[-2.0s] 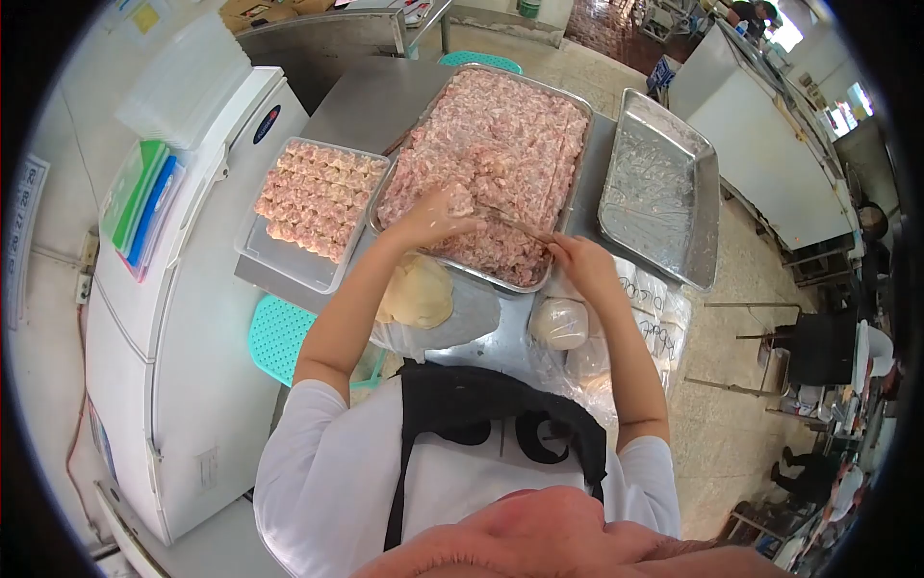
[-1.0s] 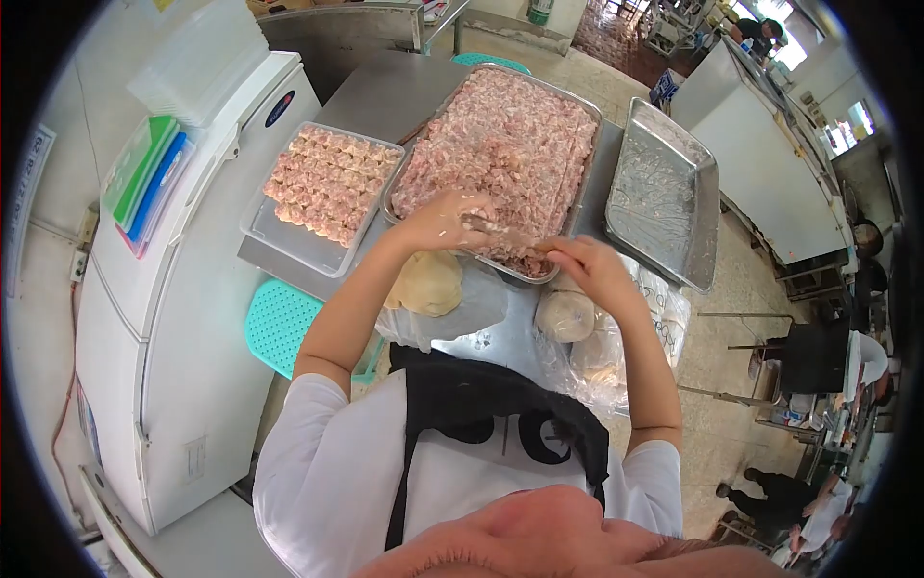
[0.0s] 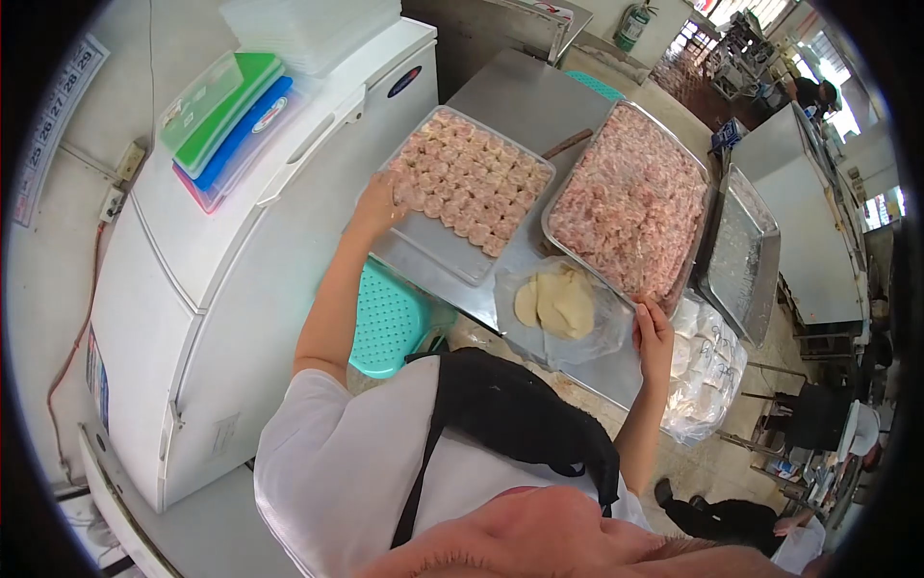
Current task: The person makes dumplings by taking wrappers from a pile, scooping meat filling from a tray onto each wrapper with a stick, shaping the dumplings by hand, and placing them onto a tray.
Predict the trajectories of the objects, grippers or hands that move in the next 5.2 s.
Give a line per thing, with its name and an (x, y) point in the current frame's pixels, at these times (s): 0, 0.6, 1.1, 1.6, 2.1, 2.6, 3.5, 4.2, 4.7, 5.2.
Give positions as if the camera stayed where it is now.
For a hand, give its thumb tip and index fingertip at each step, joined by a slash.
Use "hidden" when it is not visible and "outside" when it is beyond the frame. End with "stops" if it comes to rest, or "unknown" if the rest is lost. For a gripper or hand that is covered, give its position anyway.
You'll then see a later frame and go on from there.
wooden filling stick: (637, 275) (648, 261) (657, 256) (617, 275) (609, 267) (633, 287) (652, 391) (652, 391) (623, 283) (609, 269)
round wrapper / meat dumpling: hidden hidden (584, 306) (579, 305) (575, 291) (544, 289) (454, 310) (477, 319) (514, 308) (512, 308)
left hand: (410, 201)/(403, 168) (409, 194)/(415, 153) (582, 309)/(593, 291) (599, 308)/(597, 301) (573, 274)/(572, 266) (551, 276)/(555, 270) (460, 298)/(467, 291) (481, 305)/(491, 299) (517, 294)/(520, 285) (509, 294)/(506, 282)
right hand: (640, 302)/(633, 293) (653, 300)/(643, 299) (665, 256)/(672, 263) (623, 272)/(626, 281) (613, 263)/(618, 272) (628, 300)/(638, 299) outside/(380, 569) outside/(499, 549) (650, 292)/(653, 289) (633, 279)/(637, 274)

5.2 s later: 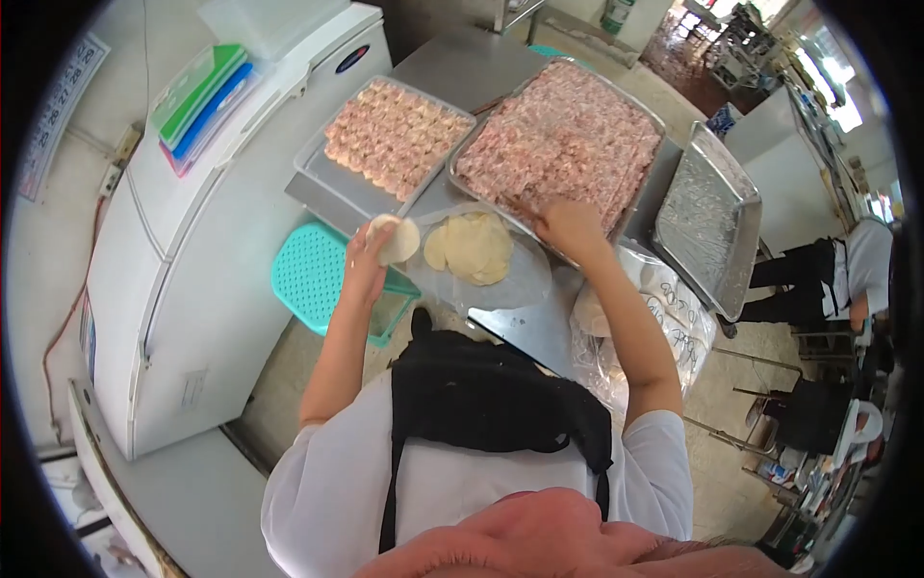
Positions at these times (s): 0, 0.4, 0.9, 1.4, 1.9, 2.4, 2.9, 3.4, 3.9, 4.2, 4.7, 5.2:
wooden filling stick: (523, 211) (509, 205) (513, 206) (500, 198) (523, 188) (543, 189) (565, 186) (560, 182) (556, 206) (566, 199) (577, 211) (601, 210)
round wrapper / meat dumpling: (396, 238) (397, 224) (453, 220) (429, 198) (499, 150) (496, 144) (517, 153) (519, 156) (534, 165) (537, 169) (532, 174) (539, 183)
left hand: (388, 222)/(392, 214) (392, 209)/(396, 202) (444, 205)/(451, 197) (422, 185)/(425, 176) (462, 117)/(503, 122) (475, 106)/(509, 120) (533, 164)/(545, 109) (532, 172)/(533, 149) (536, 190)/(553, 157) (543, 191)/(545, 165) (547, 198)/(544, 181) (560, 200)/(556, 177)
right hand: (545, 217)/(553, 214) (521, 197)/(531, 198) (530, 202)/(543, 205) (510, 195)/(519, 194) (531, 197)/(532, 190) (574, 218)/(580, 204) (594, 213)/(591, 210) (591, 208)/(596, 194) (574, 231)/(573, 217) (587, 221)/(586, 214) (603, 235)/(602, 221) (631, 242)/(630, 231)

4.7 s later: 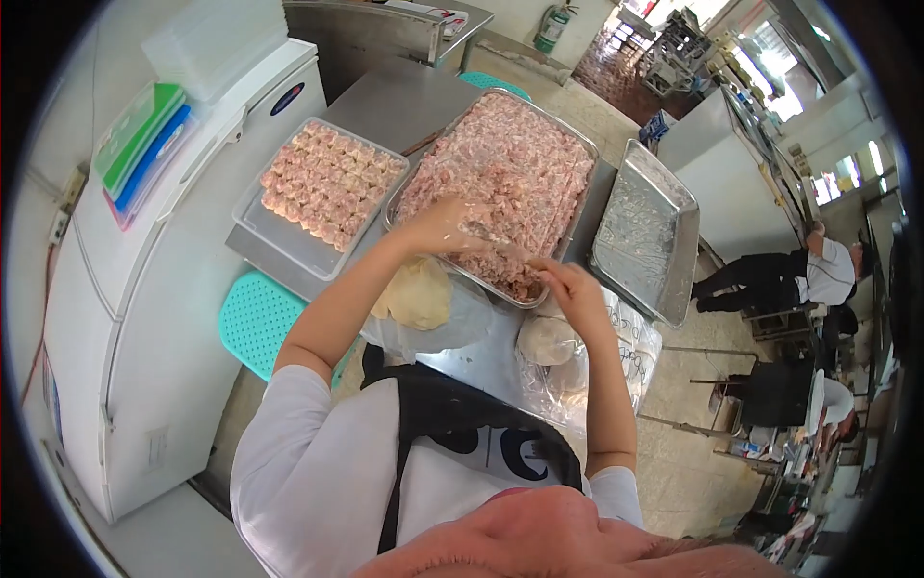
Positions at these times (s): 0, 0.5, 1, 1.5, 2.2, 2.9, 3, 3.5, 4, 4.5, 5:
wooden filling stick: (513, 253) (538, 249) (542, 250) (510, 235) (468, 236) (488, 241) (489, 243) (510, 243) (518, 229) (532, 214) (532, 208)
round wrapper / meat dumpling: (466, 221) (473, 233) (477, 236) (441, 197) (440, 206) (371, 197) (325, 204) (255, 194) stops
left hand: (483, 244)/(479, 226) (495, 250)/(491, 225) (499, 258)/(493, 228) (458, 211)/(451, 192) (445, 225)/(452, 205) (392, 214)/(384, 190) (346, 212)/(337, 186) (250, 199)/(242, 174) (259, 196)/(256, 164) (210, 344)/(196, 324) (281, 508)/(282, 506)
right hand: (540, 275)/(538, 260) (569, 278)/(567, 267) (574, 274)/(573, 259) (534, 264)/(535, 251) (490, 265)/(494, 252) (510, 263)/(506, 248) (505, 265)/(499, 255) (507, 262)/(498, 257) (515, 253)/(506, 252) (524, 258)/(525, 261) (528, 244)/(523, 246)

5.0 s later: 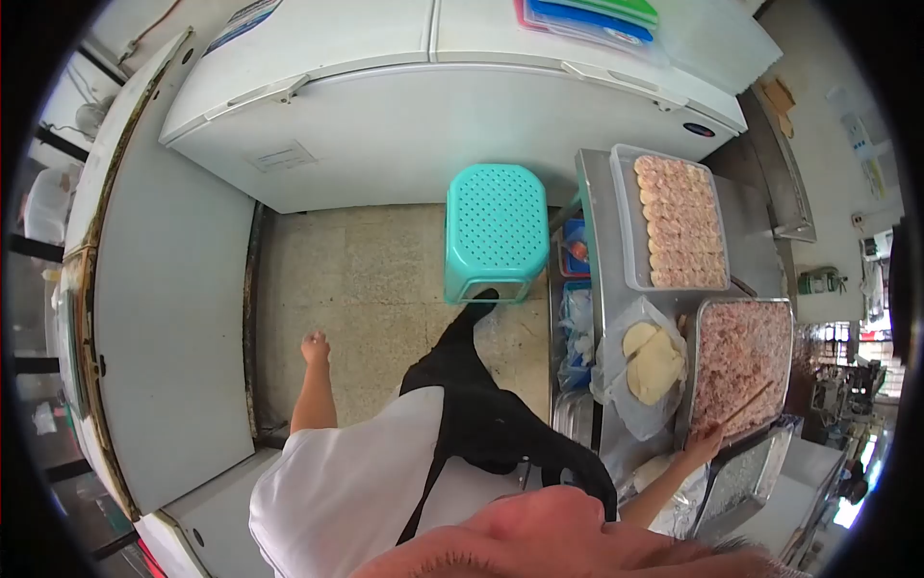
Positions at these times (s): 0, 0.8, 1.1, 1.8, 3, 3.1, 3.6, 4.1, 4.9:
wooden filling stick: (744, 406) (729, 333) (749, 344) (724, 347) (730, 356) (736, 356) (736, 357) (684, 349) (702, 357)
round wrapper / meat dumpling: hidden (672, 364) (664, 369) (687, 373) (703, 354) (695, 363) (708, 330) (714, 284) (689, 324)
left hand: (320, 328)/(320, 327) (663, 362)/(681, 365) (657, 374)/(666, 376) (694, 368)/(693, 363) (715, 347)/(708, 344) (708, 350)/(705, 346) (714, 309)/(718, 320) (717, 263)/(720, 263) (696, 312)/(695, 308)
right hand: (719, 421)/(711, 416) (730, 338)/(729, 345) (758, 359)/(755, 365) (738, 364)/(737, 369) (743, 376)/(741, 387) (747, 375)/(745, 386) (744, 377)/(744, 389) (674, 376)/(680, 371) (712, 374)/(702, 382)

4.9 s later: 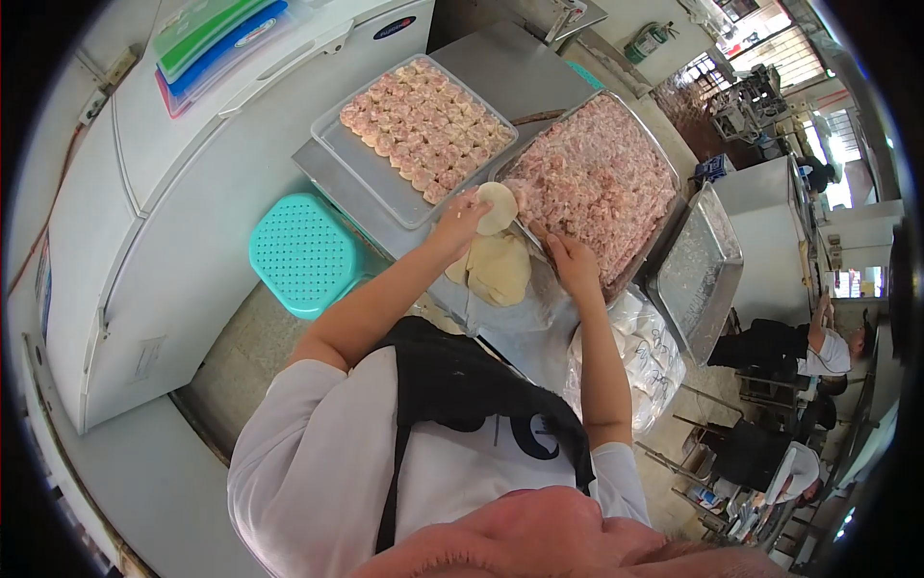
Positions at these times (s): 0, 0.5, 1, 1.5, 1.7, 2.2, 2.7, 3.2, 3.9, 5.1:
wooden filling stick: (531, 224) (567, 211) (563, 205) (582, 232) (594, 241) (572, 226) (589, 244) (587, 242) (594, 250) (588, 257)
round wrapper / meat dumpling: (492, 208) (558, 182) (545, 190) (552, 204) (553, 202) (552, 197) (556, 211) (558, 213) (571, 224) (533, 212)
left hand: (488, 194)/(489, 188) (524, 134)/(565, 148) (533, 147)/(560, 161) (517, 148)/(569, 176) (519, 146)/(567, 177) (535, 145)/(567, 166) (567, 244)/(585, 212) (560, 226)/(563, 203) (583, 239)/(578, 218) (547, 236)/(546, 206)
right hand: (552, 232)/(554, 242) (571, 227)/(567, 216) (596, 236)/(597, 223) (596, 251)/(599, 242) (614, 266)/(616, 257) (595, 258)/(596, 248) (610, 277)/(601, 271) (605, 270)/(609, 263) (617, 281)/(617, 272) (609, 279)/(602, 268)

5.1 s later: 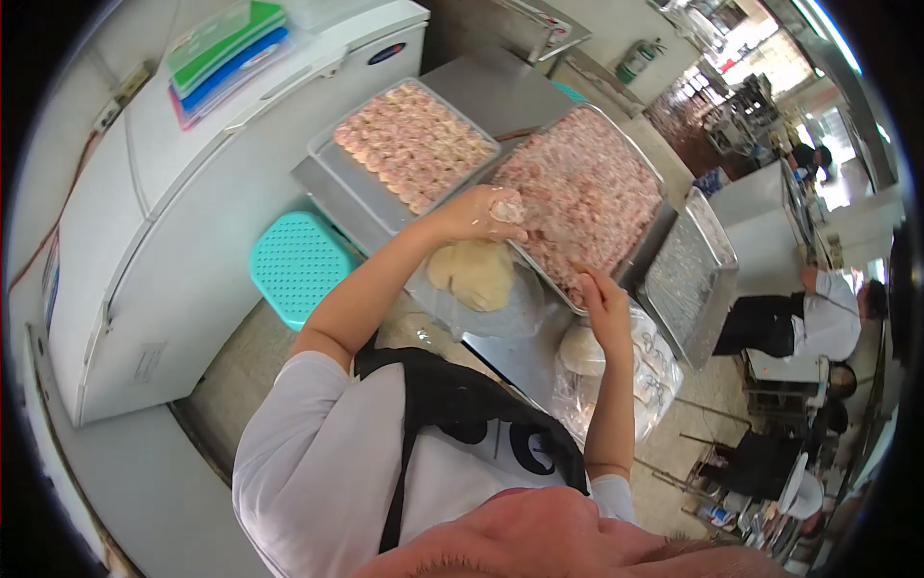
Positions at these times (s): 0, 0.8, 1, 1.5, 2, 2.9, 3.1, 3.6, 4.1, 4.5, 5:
wooden filling stick: (563, 253) (531, 216) (534, 230) (533, 235) (557, 254) (559, 270) (587, 251) (542, 250) (568, 227) (558, 231) (567, 226)
round wrapper / meat dumpling: (505, 211) (403, 215) stops
round wrapper / meat dumpling: hidden hidden hidden hidden hidden (491, 267) (484, 244) (477, 256) (516, 219) (524, 194) (528, 187)
left hand: (519, 232)/(518, 205) (394, 217)/(416, 177) (404, 222)/(426, 185) (394, 215)/(411, 174) (395, 201)/(405, 180) (493, 262)/(486, 257) (479, 223)/(484, 227) (473, 249)/(479, 247) (513, 191)/(530, 200) (501, 149)/(540, 164) (514, 148)/(536, 163)
right hand: (584, 273)/(578, 263) (527, 246)/(519, 243) (527, 266)/(520, 262) (529, 272)/(522, 268) (576, 277)/(581, 272) (567, 278)/(575, 276) (594, 254)/(602, 260) (548, 251)/(563, 260) (570, 235)/(565, 239) (577, 268)/(579, 258) (588, 261)/(589, 248)

